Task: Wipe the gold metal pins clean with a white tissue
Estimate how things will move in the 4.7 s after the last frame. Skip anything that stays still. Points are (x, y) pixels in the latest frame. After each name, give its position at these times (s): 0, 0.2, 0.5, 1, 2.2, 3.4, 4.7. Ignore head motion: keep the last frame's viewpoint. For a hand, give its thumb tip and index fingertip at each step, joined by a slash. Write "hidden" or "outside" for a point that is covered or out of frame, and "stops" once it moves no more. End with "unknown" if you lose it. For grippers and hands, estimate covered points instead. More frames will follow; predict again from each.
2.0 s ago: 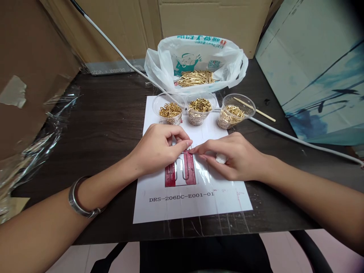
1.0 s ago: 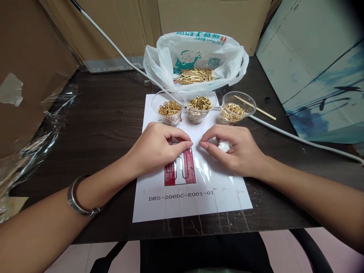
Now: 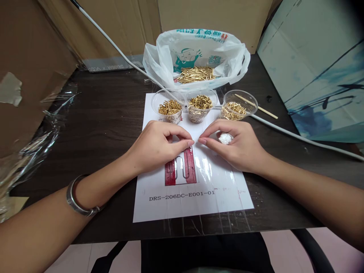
crumpled white tissue: (226, 139) (225, 139) (225, 138) (220, 138) (216, 139) (214, 134) (204, 141)
right hand: (202, 141)/(203, 143) (203, 141)/(202, 142) (202, 140)/(200, 142) (197, 142)/(194, 144) (194, 144)/(194, 145) (211, 139)/(200, 136) (197, 147)/(193, 142)

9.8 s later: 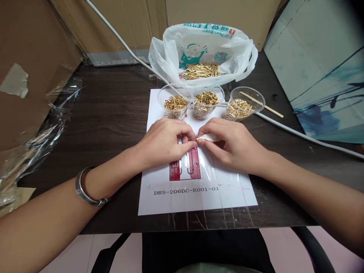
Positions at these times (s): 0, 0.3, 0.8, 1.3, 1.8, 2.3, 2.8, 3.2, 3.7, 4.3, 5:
crumpled white tissue: (208, 137) (211, 135) (229, 135) (206, 68) (258, 53) (261, 63) (263, 71) (228, 128) (222, 131) (222, 130) (221, 135)
small gold metal pin: (196, 140) (198, 139) (203, 134) (190, 89) hidden hidden hidden hidden hidden hidden hidden
few gold metal pins: hidden hidden hidden hidden hidden hidden (241, 95) (196, 132) (195, 134) (197, 135) (197, 137)
left hand: (194, 143)/(193, 144) (194, 144)/(193, 144) (193, 143)/(196, 143) (197, 141)/(195, 145) (197, 142)/(194, 143) (197, 137)/(193, 142) (195, 134)/(193, 139) (194, 139)/(194, 142) stops
right hand: (203, 142)/(199, 138) (207, 138)/(201, 138) (212, 137)/(205, 135) (196, 88)/(195, 91) (232, 80)/(232, 75) unknown

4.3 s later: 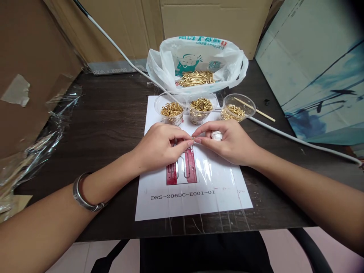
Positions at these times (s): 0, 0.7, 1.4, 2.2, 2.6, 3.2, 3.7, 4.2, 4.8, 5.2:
crumpled white tissue: (217, 136) (216, 140) (211, 142) (211, 141) (211, 142) (215, 140) (212, 144) (213, 142) stops
few gold metal pins: (193, 140) (193, 143) (190, 146) stops
left hand: (193, 143)/(191, 148) (191, 144)/(192, 146) (190, 141)/(192, 145) (189, 138)/(186, 142) (189, 137)/(183, 147) (186, 146)/(187, 145) (189, 141)/(187, 143) stops
right hand: (197, 141)/(194, 140) (197, 143)/(194, 146) (196, 146)/(196, 151) stops

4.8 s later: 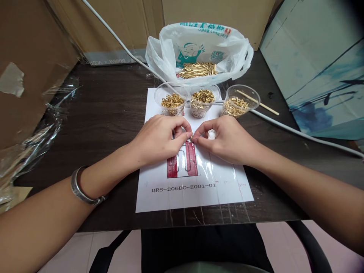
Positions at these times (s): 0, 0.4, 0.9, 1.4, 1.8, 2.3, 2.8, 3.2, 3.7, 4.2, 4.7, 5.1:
crumpled white tissue: (212, 134) (212, 134) (214, 134) (212, 135) (211, 136) (212, 136) (216, 133) (218, 130) stops
right hand: (195, 137)/(196, 143) (195, 138)/(196, 143) (197, 137)/(195, 143) (198, 139)/(197, 143) (198, 140)/(197, 142) (198, 140)/(196, 142) (198, 136)/(196, 139) (198, 132)/(197, 135) stops

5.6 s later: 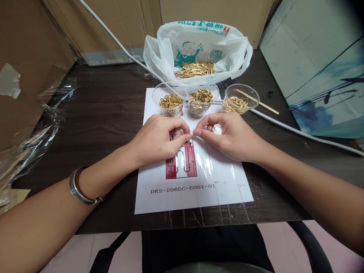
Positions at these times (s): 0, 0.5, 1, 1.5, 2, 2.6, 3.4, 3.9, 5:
crumpled white tissue: (217, 129) (217, 129) (217, 128) (217, 129) (218, 129) (217, 130) (207, 128) (201, 133) (196, 134)
left hand: (188, 138)/(188, 139) (191, 137)/(188, 138) (190, 138)/(188, 139) (191, 137)/(188, 139) (192, 139)/(191, 139) (192, 140)/(193, 140) (193, 139)/(196, 143) stops
right hand: (197, 133)/(197, 136) (197, 132)/(196, 135) (197, 132)/(196, 135) (197, 132)/(196, 135) (198, 133)/(197, 136) (198, 134)/(197, 137) (202, 135)/(200, 133) (201, 139)/(201, 136) (195, 136)/(207, 143)

